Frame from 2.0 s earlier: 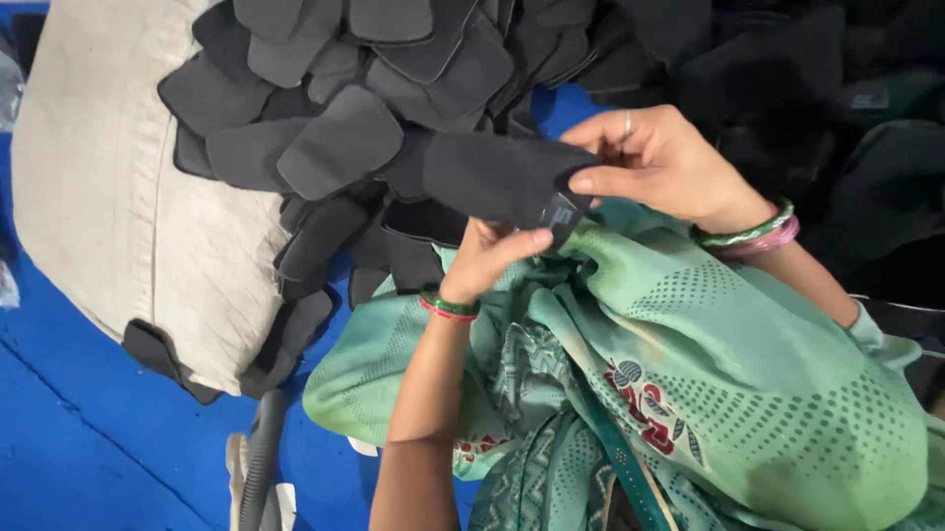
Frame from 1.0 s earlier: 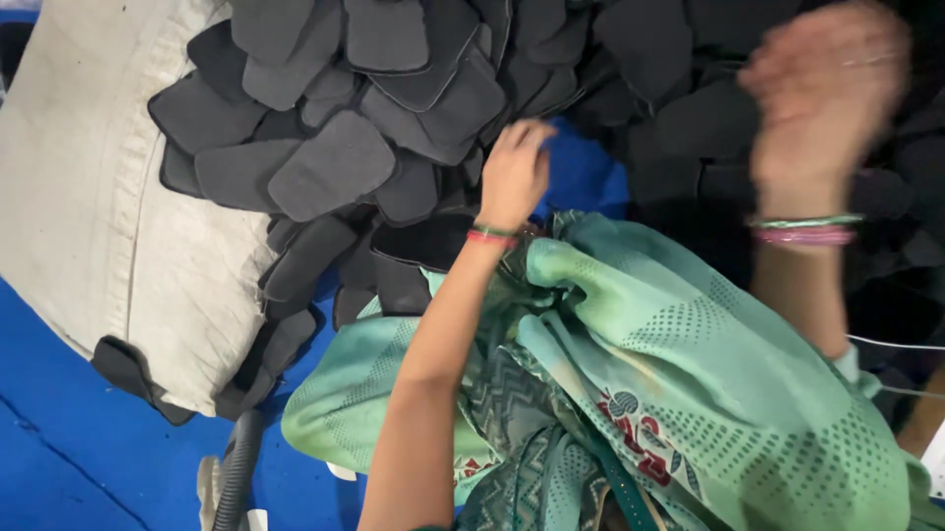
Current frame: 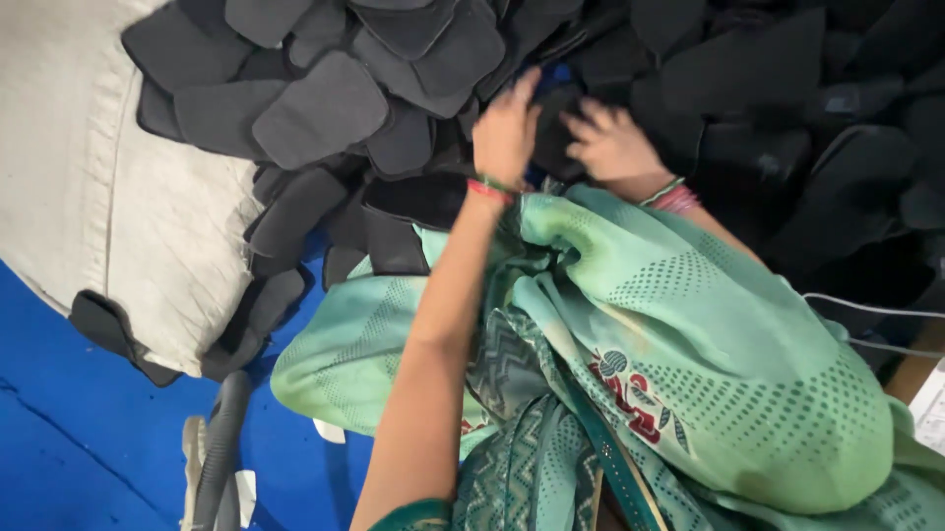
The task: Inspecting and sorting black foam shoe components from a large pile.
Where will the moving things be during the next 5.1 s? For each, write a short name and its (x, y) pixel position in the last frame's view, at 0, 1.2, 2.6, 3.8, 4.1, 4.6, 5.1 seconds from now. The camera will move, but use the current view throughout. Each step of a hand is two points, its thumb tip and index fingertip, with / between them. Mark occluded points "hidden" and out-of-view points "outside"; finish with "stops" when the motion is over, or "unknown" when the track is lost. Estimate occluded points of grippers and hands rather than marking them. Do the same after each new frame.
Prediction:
black foam shoe tongue with logo: (555, 130) (557, 138) (565, 154) (577, 193) (553, 162) (579, 143) (593, 149)
left hand: (542, 110)/(536, 77) (533, 139)/(533, 116) (536, 170)/(549, 122) (534, 112)/(574, 88) (549, 100)/(561, 94) (547, 63)/(547, 83) (614, 81)/(596, 94)
right hand: (586, 160)/(572, 151) (567, 160)/(570, 120) (581, 166)/(579, 126) (646, 142)/(542, 100) (565, 191)/(560, 134) (548, 180)/(546, 187) (581, 183)/(627, 262)

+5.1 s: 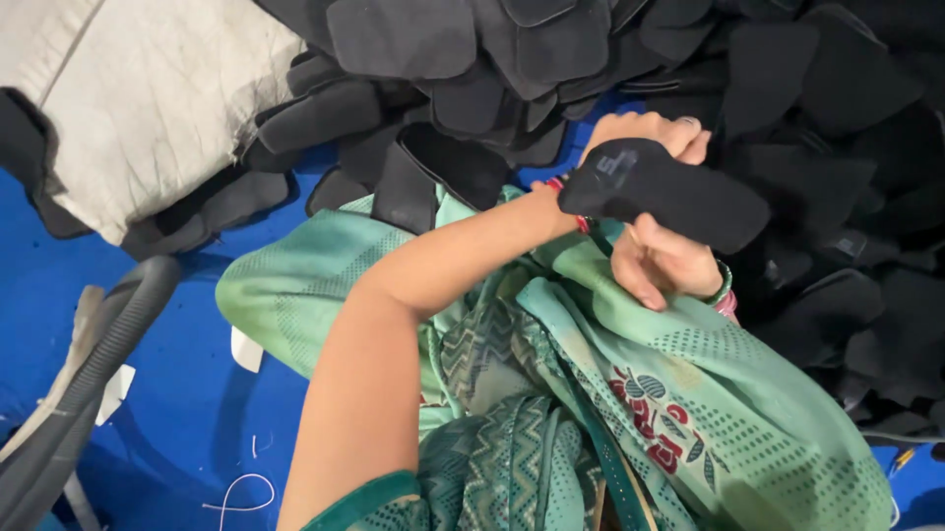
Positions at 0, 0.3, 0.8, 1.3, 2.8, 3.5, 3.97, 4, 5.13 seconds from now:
black foam shoe tongue with logo: (664, 192) (695, 145) (666, 155) (624, 213) (623, 243) (632, 194) (640, 163) (646, 158) hidden
black foam shoe tongue with logo: (561, 41) (561, 41) (561, 41) (561, 41) (561, 41) (561, 41) (561, 41) (561, 41) (540, 60)
left hand: (706, 143)/(679, 147) (636, 57)/(641, 82) (645, 221)/(617, 224) (647, 279)/(623, 297) (648, 308)/(639, 312) (632, 198)/(647, 220) (586, 124)/(600, 176) (585, 122)/(603, 175) (557, 69)/(576, 36)
right hand: (650, 216)/(654, 300) (735, 142)/(686, 101) (743, 119)/(682, 112) (675, 125)/(628, 155) (661, 129)/(635, 175) (761, 142)/(670, 122) (677, 177)/(668, 117) (690, 169)/(689, 98) (834, 176)/(830, 160)

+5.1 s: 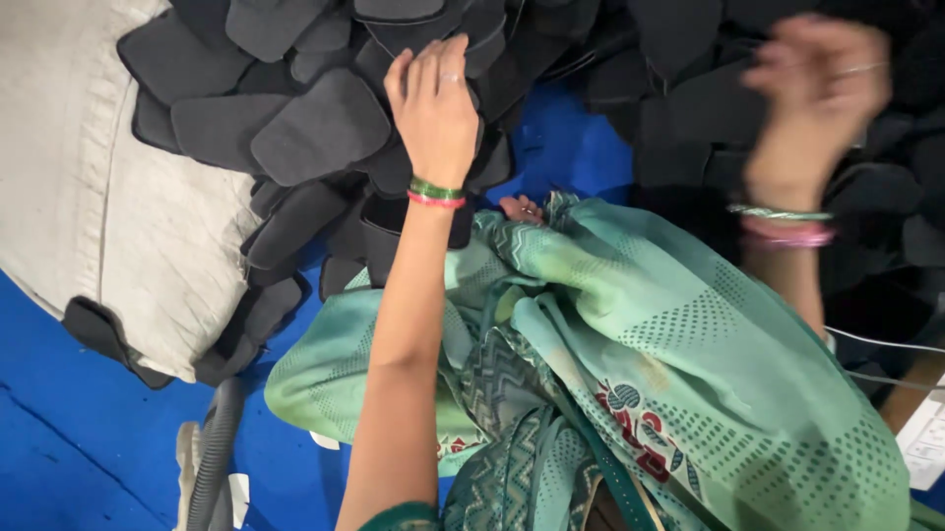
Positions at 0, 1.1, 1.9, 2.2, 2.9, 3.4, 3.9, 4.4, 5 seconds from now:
black foam shoe tongue with logo: (443, 81) (552, 146) (564, 153) (552, 146) (548, 172) (527, 164) (551, 173) (520, 179) (516, 140)
left hand: (460, 82)/(462, 47) (540, 179)/(543, 146) (542, 161)/(545, 132) (529, 143)/(528, 109) (543, 170)/(546, 151) (516, 101)/(520, 81) (501, 89)/(493, 53) (497, 45)/(505, 78) (504, 87)/(492, 51)
right hand: (816, 54)/(809, 37) (563, 177)/(566, 140) (560, 147)/(570, 118) (568, 167)/(566, 137) (570, 166)/(562, 143) (551, 170)/(545, 129) (566, 189)/(539, 120) (569, 191)/(544, 182) (656, 129)/(521, 100)

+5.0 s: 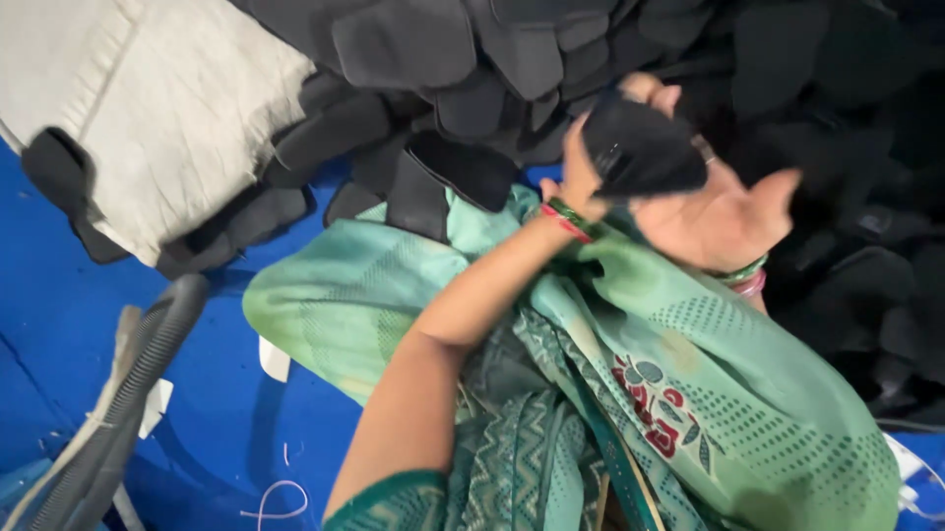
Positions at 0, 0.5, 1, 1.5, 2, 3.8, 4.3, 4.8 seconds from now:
black foam shoe tongue with logo: (642, 150) (726, 125) (611, 122) (671, 167) (672, 162) (680, 124) hidden hidden
left hand: (629, 100)/(631, 62) (679, 213)/(698, 189) (598, 102)/(591, 60) (655, 123)/(634, 129) (649, 125)/(636, 116) (622, 151)/(636, 120) (583, 188)/(596, 166) (576, 173)/(585, 158)
right hand: (801, 183)/(666, 115) (835, 136)/(744, 110) (669, 174)/(644, 147) (676, 186)/(651, 261) (666, 183)/(669, 279) (704, 131)/(677, 130) outside unknown

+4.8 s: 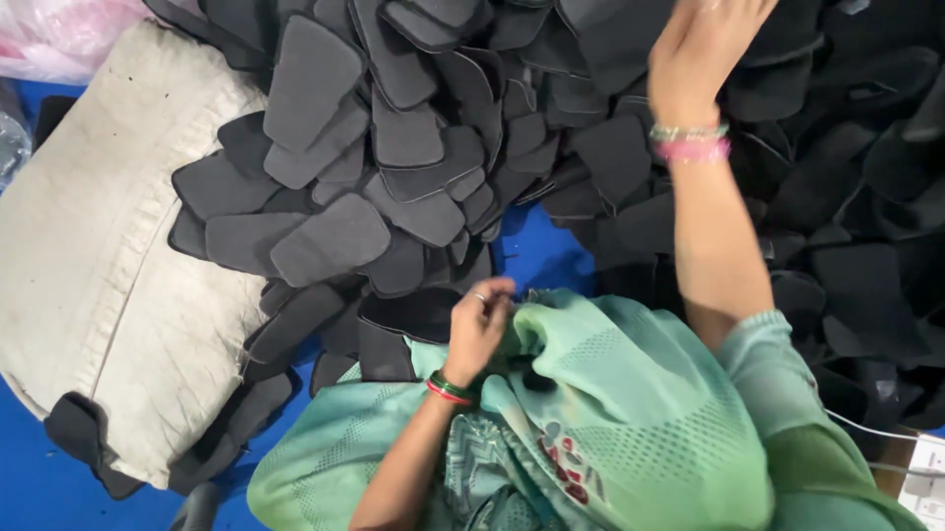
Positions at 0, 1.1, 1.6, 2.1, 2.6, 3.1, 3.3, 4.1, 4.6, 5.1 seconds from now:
black foam shoe tongue with logo: hidden (546, 269) (546, 260) (542, 263) (542, 266) (545, 269) (543, 274) (557, 268) (437, 231) (503, 261)
left hand: (506, 296)/(509, 281) (531, 281)/(533, 258) (528, 266)/(530, 236) (528, 260)/(527, 235) (527, 256)/(527, 225) (549, 283)/(533, 253) (534, 271)/(535, 258) (522, 208)/(547, 205) (391, 237)/(399, 196) (471, 219)/(469, 230)

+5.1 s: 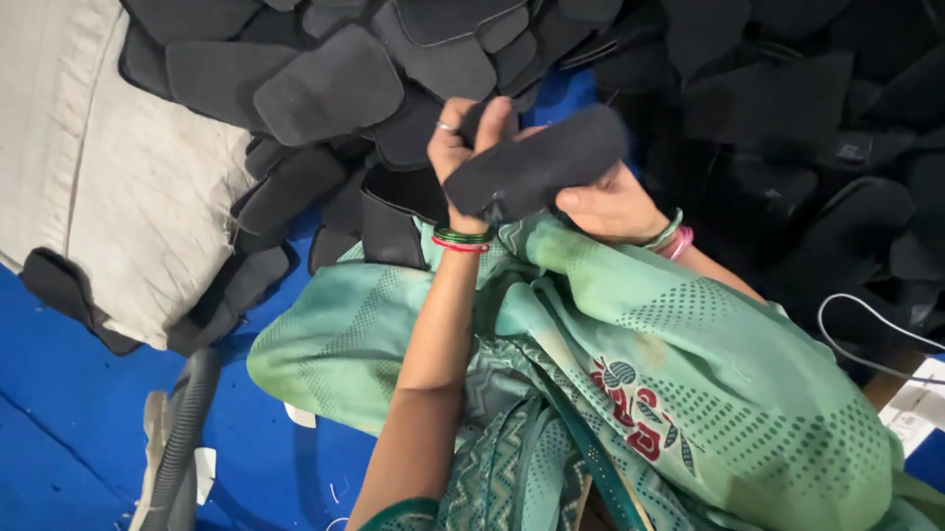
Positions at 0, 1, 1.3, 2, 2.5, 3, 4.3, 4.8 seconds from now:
black foam shoe tongue with logo: (537, 165) (597, 164) (601, 146) (608, 147) (594, 127) (579, 140) (570, 141) (569, 158)
left hand: (504, 103)/(498, 118) (597, 89)/(570, 108) (591, 101)/(571, 99) (530, 81)/(548, 101) (512, 112)/(566, 107) (557, 213)/(564, 208) (547, 175)/(544, 186) (532, 123)/(557, 85)
right hand: (564, 202)/(567, 175) (617, 191)/(600, 271) (614, 169)/(581, 240) (624, 153)/(597, 230) (629, 163)/(568, 133) (617, 139)/(559, 115) (592, 131)/(555, 114) (604, 146)/(556, 116)

